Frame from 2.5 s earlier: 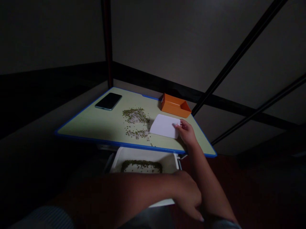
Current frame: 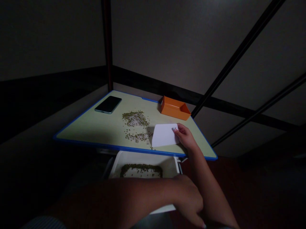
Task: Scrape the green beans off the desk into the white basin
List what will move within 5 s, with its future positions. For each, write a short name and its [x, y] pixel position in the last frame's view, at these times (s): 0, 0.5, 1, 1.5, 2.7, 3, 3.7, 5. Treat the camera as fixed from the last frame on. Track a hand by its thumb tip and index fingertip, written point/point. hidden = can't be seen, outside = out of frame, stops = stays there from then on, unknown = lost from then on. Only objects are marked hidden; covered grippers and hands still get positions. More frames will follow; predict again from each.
white plastic scraper: [165, 135] [164, 135] [164, 137] [163, 139] [164, 139] [163, 138] [166, 129] [166, 130]
right hand: [172, 129]/[173, 129] [171, 131]/[173, 132] [171, 134]/[171, 129] [170, 136]/[172, 131] [171, 134]/[171, 129] [169, 134]/[169, 130] [174, 127]/[174, 123] [174, 128]/[174, 123]

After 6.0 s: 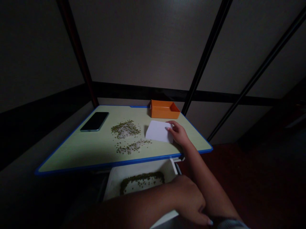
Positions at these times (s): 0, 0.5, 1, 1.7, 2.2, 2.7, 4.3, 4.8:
white plastic scraper: [159, 132] [161, 129] [161, 127] [165, 131] [164, 133] stops
left hand: outside/[196, 217] [208, 217]/[195, 205] [166, 214]/[168, 179] [164, 208]/[174, 186] [167, 205]/[162, 194] [166, 205]/[160, 198] unknown
right hand: [167, 128]/[166, 124] [168, 126]/[168, 125] [169, 125]/[168, 124] [174, 127]/[174, 126] [173, 129]/[172, 127] stops

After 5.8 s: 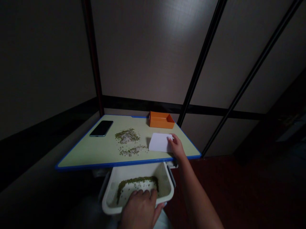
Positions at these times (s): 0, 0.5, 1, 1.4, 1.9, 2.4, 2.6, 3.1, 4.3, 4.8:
left hand: [157, 201]/[153, 197] [157, 201]/[153, 197] [156, 202]/[152, 197] [157, 202]/[153, 197] [156, 203]/[155, 189] [129, 185]/[128, 168] [130, 186]/[129, 169] [128, 187]/[128, 172] stops

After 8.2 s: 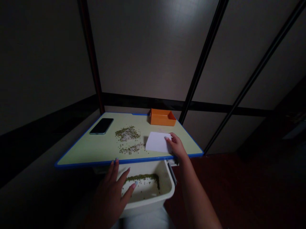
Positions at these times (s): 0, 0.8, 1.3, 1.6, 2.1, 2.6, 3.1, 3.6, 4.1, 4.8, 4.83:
white plastic scraper: [158, 142] [156, 143] [154, 146] [154, 147] [155, 146] [162, 135] [162, 137] [162, 137] [161, 138] stops
right hand: [165, 137]/[167, 138] [161, 141]/[161, 136] [160, 142]/[159, 136] [160, 142]/[157, 136] [161, 142]/[159, 137] [170, 135]/[172, 134] [170, 134]/[172, 135] [169, 135]/[171, 136] [169, 135]/[169, 134] stops

